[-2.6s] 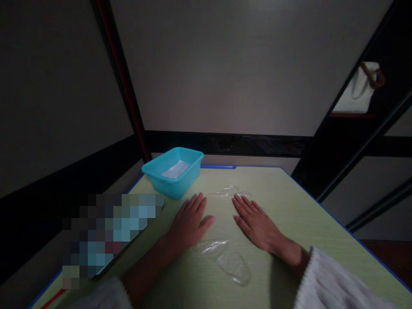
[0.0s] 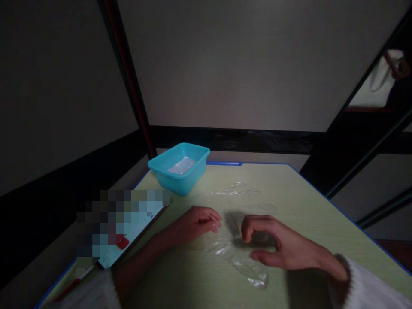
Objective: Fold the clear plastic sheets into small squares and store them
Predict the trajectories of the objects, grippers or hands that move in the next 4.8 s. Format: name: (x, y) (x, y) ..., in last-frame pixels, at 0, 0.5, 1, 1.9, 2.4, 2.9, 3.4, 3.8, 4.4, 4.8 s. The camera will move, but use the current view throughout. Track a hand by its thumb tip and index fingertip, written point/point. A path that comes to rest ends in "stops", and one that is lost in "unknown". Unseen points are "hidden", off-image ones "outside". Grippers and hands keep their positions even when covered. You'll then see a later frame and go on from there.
left hand: (218, 226)/(221, 226) (219, 228)/(221, 226) (221, 232)/(222, 226) (219, 237)/(222, 227) (222, 236)/(222, 223) (218, 233)/(220, 216) (211, 236)/(217, 214) (205, 237)/(215, 211) (201, 245)/(214, 218) (196, 247)/(211, 220)
right hand: (251, 255)/(248, 249) (267, 266)/(258, 271) (242, 229)/(246, 231) (242, 217)/(242, 212) (242, 216)/(244, 205) (245, 216)/(240, 209) (233, 272)/(216, 232) (233, 277)/(215, 234) (236, 290)/(214, 241) (237, 288)/(215, 244)

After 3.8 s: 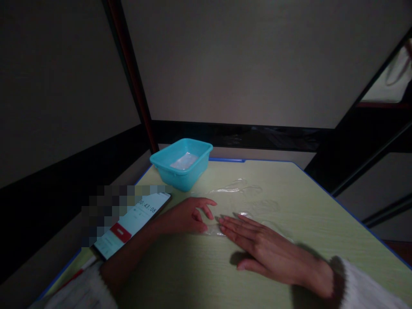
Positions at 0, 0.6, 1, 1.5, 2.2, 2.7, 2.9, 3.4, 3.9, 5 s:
clear plastic glove: (232, 210) (231, 211) (231, 211) (229, 214) (231, 210) (231, 210) (231, 210) (237, 215) (244, 235) (240, 235)
left hand: (207, 232)/(217, 207) (203, 241)/(216, 214) (198, 242)/(213, 216) (193, 246)/(210, 217) (241, 286)/(250, 236) (240, 286)/(252, 242) (240, 287)/(253, 241) (228, 254)/(235, 215) (237, 270)/(243, 231) (227, 240)/(232, 215)
right hand: (235, 273)/(217, 230) (238, 286)/(216, 237) (239, 285)/(217, 240) (252, 256)/(240, 233) (252, 228)/(238, 219) (252, 228)/(239, 221) (251, 225)/(238, 219) (254, 219)/(241, 210) (255, 217)/(248, 217) (247, 192)/(242, 188)

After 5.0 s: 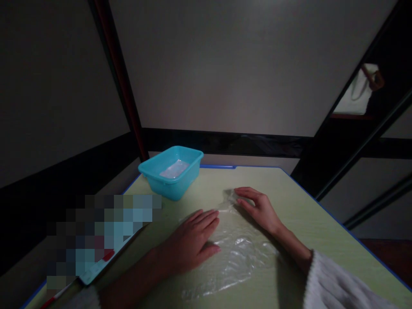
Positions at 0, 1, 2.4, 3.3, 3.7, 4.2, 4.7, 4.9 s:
right hand: (236, 198)/(232, 195) (249, 210)/(235, 200) (247, 216)/(233, 210) (242, 220)/(225, 207) (246, 217)/(229, 205) (245, 223)/(229, 212) (239, 219)/(226, 206) (229, 225)/(218, 206)

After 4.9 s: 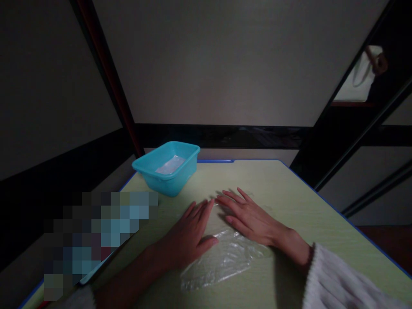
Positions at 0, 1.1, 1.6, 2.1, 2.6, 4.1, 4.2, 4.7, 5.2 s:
clear plastic glove: (229, 240) (229, 240) (230, 240) (232, 245) (243, 254) (235, 250) (235, 250) (233, 249) (232, 248)
left hand: (213, 239)/(215, 205) (211, 238)/(215, 202) (211, 237)/(222, 211) (214, 251)/(230, 232) (222, 278)/(240, 258) (195, 216)/(210, 206) (196, 217)/(210, 205) (208, 216)/(211, 203) (209, 200)/(212, 185)
right hand: (226, 219)/(216, 201) (243, 203)/(234, 201) (243, 202)/(235, 199) (243, 211)/(227, 197) (235, 218)/(218, 204) (257, 211)/(234, 199) (257, 212)/(231, 201) (245, 211)/(233, 202) (240, 206)/(234, 209)

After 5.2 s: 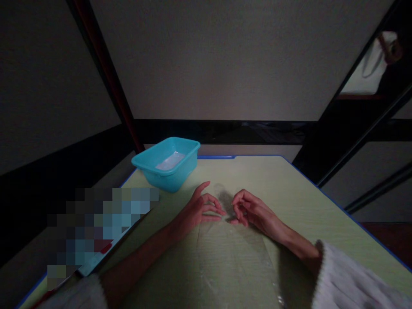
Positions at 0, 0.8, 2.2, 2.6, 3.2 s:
clear plastic glove: (232, 244) (232, 246) (230, 237) stops
left hand: (208, 196)/(212, 181) (213, 200)/(214, 182) (211, 212)/(216, 208) (212, 214)/(216, 211) (209, 212)/(216, 221)
right hand: (241, 202)/(234, 205) (233, 210)/(232, 219) unknown

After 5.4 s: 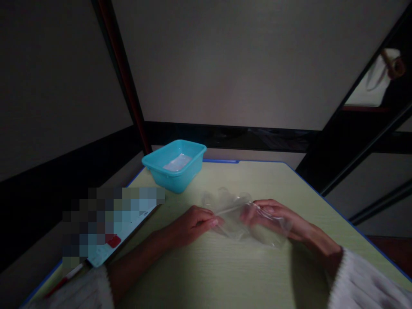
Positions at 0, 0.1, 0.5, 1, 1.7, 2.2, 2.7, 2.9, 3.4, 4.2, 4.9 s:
clear plastic glove: (239, 220) (240, 219) (239, 217) (239, 210) (231, 203) (231, 203) (232, 202) (231, 202) (231, 202) (231, 205) (231, 206)
right hand: (263, 210)/(250, 216) (273, 210)/(249, 221) (274, 259)/(245, 221) (256, 235)/(257, 238) (251, 212)/(252, 216) (247, 207)/(249, 211) (247, 207)/(249, 211) (247, 207)/(249, 211) (247, 206)/(249, 209) (248, 203)/(252, 191) (248, 204)/(251, 191)

